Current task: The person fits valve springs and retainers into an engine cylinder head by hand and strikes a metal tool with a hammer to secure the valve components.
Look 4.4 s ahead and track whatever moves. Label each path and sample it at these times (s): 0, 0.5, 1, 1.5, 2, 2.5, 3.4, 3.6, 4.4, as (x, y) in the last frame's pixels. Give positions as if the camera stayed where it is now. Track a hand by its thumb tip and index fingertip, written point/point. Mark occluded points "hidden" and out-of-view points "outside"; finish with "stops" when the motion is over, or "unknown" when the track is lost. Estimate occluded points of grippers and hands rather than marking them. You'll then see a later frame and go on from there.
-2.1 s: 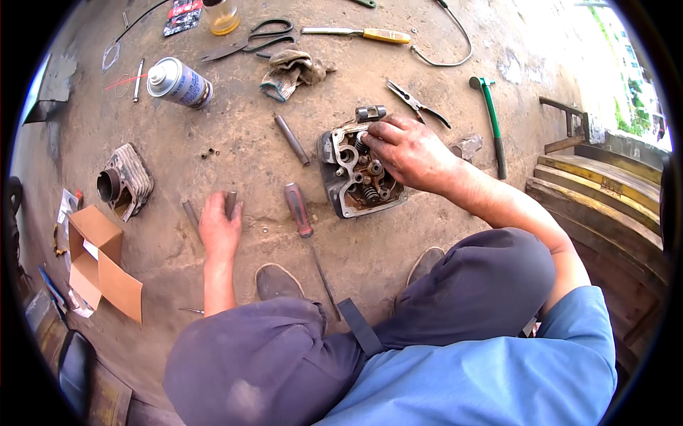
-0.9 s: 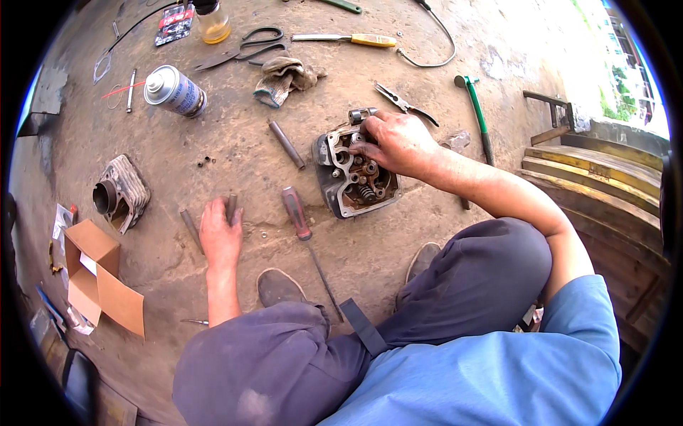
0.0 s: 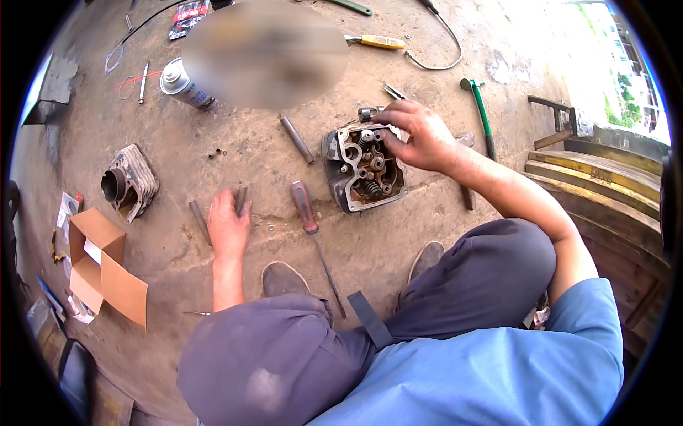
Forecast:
heavy steel sledge hammer with short dark handle: (465, 170) (465, 170) (465, 170) (465, 170) (450, 159) (446, 165) (449, 163) (450, 161) (445, 157)
short steel tube punch: (241, 201) (245, 186) (196, 216) (171, 208) (293, 263) (357, 238) (358, 182) (347, 140) (339, 111)
left hand: (246, 207)/(235, 197) (252, 191)/(240, 184) (207, 209)/(190, 206) (182, 204)/(180, 205) (314, 254)/(298, 276) (383, 215)/(374, 243) (368, 144)/(367, 176) (344, 105)/(344, 132) (337, 57)/(336, 82)
right hand: (386, 137)/(377, 121) (478, 109)/(463, 82) (531, 177)/(522, 139) (475, 113)/(475, 101) (441, 152)/(449, 134) (431, 152)/(436, 131) (442, 154)/(455, 133) (447, 170)/(465, 158) (444, 170)/(458, 161)

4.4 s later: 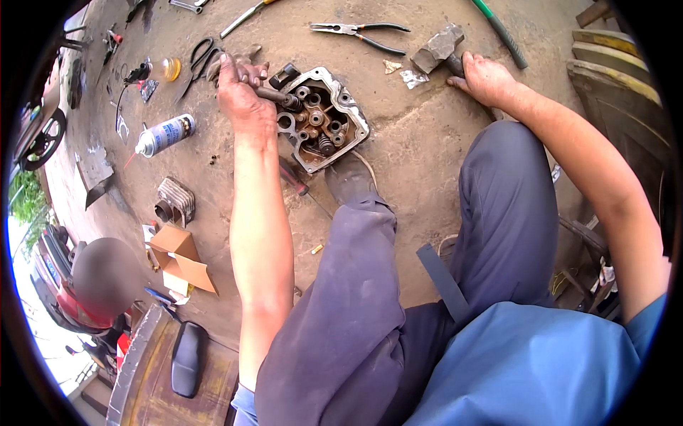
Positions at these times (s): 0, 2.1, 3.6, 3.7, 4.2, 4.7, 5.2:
heavy steel sledge hammer with short dark handle: (454, 64) (453, 65) hidden hidden (450, 67) (411, 25) (285, 35)
short steel tube punch: (259, 92) (272, 89) (283, 90) (278, 89) (269, 95) (261, 89) hidden
left hand: (225, 54)/(238, 72) (259, 53)/(276, 66) (295, 69)/(293, 67) (286, 68)/(294, 71) (259, 66)/(273, 83) (266, 63)/(284, 71) (295, 68)/(295, 59)
right hand: (453, 82)/(473, 64) (452, 81)/(471, 63) (222, 52)/(254, 46) (229, 30)/(261, 28) (460, 85)/(462, 68) (397, 37)/(414, 35) (268, 67)/(283, 48)

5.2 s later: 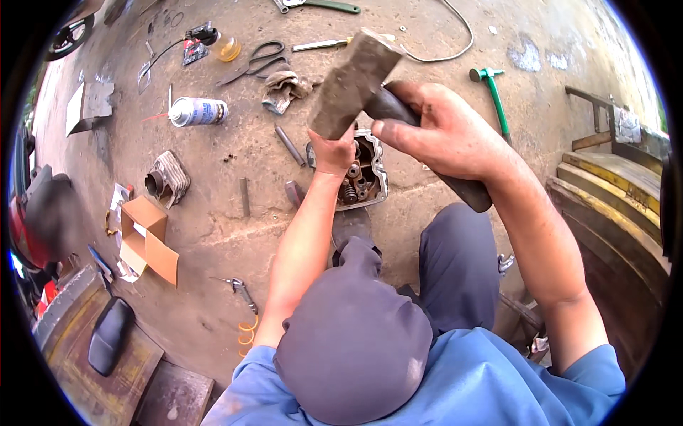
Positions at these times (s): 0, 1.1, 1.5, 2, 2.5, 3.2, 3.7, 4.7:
heavy steel sledge hammer with short dark handle: (390, 109) (470, 148) (467, 152) (467, 152) (469, 161) (469, 162) (469, 163) (410, 116)
left hand: (350, 119)/(352, 111) (315, 97)/(319, 117) (296, 94)/(304, 110) (301, 90)/(304, 113) (306, 83)/(306, 101) (303, 84)/(303, 105) (315, 86)/(313, 116) (324, 110)/(330, 119)
right hand: (378, 133)/(383, 118) (460, 152)/(471, 149) stops

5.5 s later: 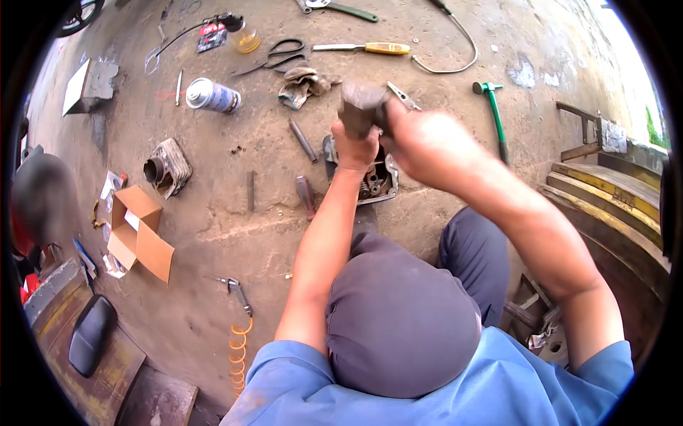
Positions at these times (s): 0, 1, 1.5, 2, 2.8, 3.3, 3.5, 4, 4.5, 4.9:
heavy steel sledge hammer with short dark handle: (376, 115) (482, 163) (475, 169) (475, 168) (472, 175) stops
short steel tube punch: hidden (319, 134) (335, 137) (308, 131) (352, 194) (339, 189) (325, 184) (304, 192) (233, 197) (281, 204)
left hand: (370, 111)/(369, 118) (297, 105)/(304, 126) (352, 139)/(335, 133) (329, 129)/(323, 136) (369, 177)/(368, 185) (354, 177)/(356, 185) (342, 173)/(343, 178) (320, 178)/(321, 180) (243, 193)/(242, 195) (288, 208)/(277, 204)
right hand: (393, 140)/(403, 119) (470, 155)/(470, 165) (466, 167)/(474, 172) (461, 165)/(471, 168) (391, 192)/(385, 182) (373, 185)/(374, 177) (392, 114)/(396, 113) (383, 103)/(381, 99) (469, 156)/(481, 159) (474, 165)/(484, 165)

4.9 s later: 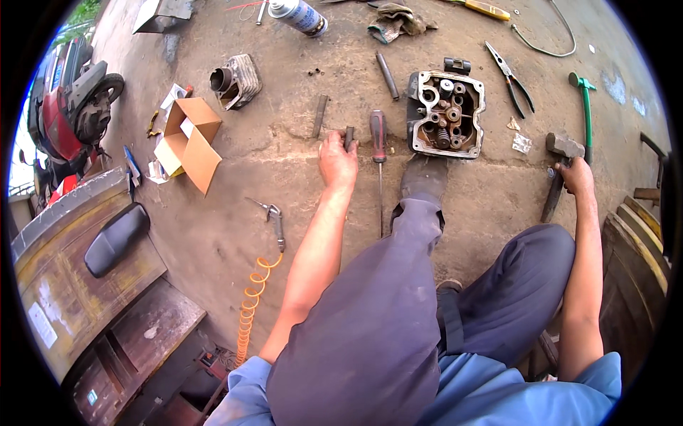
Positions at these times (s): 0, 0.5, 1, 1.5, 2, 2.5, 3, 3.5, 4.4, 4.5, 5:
heavy steel sledge hammer with short dark handle: (561, 167) (561, 164) (563, 168) (563, 166) (587, 153) (612, 60) (558, 16) (582, 140) (557, 160) (556, 160) (562, 150)
short steel tube punch: (319, 116) (313, 113) (363, 77) (390, 71) (448, 45) (445, 51) (446, 52) (444, 65) (447, 76) (444, 75) (444, 116)
round silver valve spring retainer: (446, 85) (446, 85) (446, 85) (446, 85) hidden hidden hidden hidden hidden hidden (453, 113)
left hand: (355, 144)/(345, 137) (313, 122)/(301, 113) (342, 64)/(360, 60) (371, 53)/(384, 55) (464, 31)/(457, 54) (459, 46)/(457, 65) (450, 50)/(447, 67) (432, 29)/(425, 50) (438, 80)/(433, 70) (435, 78)/(431, 68) (453, 117)/(452, 114)
right hand: (557, 164)/(567, 168) (551, 162)/(563, 169) (552, 163)/(566, 163) (551, 163)/(556, 168) (567, 142)/(566, 147) (519, 51)/(532, 50) (490, 23)/(506, 18) (562, 126)/(562, 137) (553, 155)/(561, 163) (555, 156)/(562, 164) (460, 122)/(457, 115)

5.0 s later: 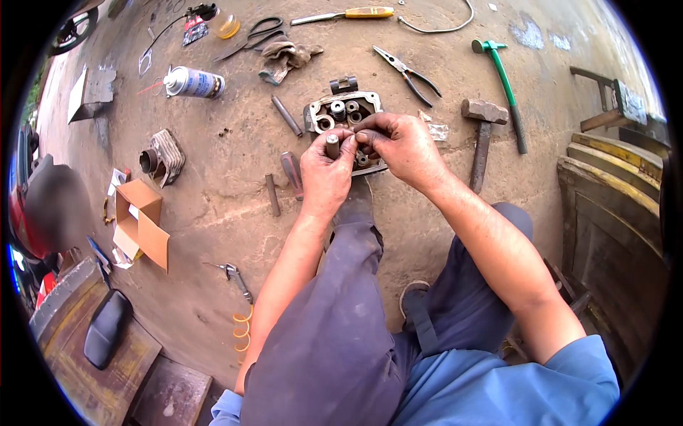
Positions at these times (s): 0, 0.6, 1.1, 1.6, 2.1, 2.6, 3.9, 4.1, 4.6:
short steel tube punch: (332, 146) (332, 155) (333, 116) (329, 117) (330, 114) (326, 118) (330, 114) stops
round silver valve spring retainer: (353, 133) (350, 133) (339, 104) stops
left hand: (353, 138)/(352, 135) (349, 143)/(348, 135) (344, 112)/(332, 100) stops
right hand: (360, 140)/(357, 134) (357, 136)/(359, 131) (347, 103)/(345, 96) (346, 106)/(346, 99) (351, 101)/(349, 94) (383, 76)/(383, 70) (365, 94)/(362, 96) (352, 98)/(349, 99) (347, 105)/(342, 98)

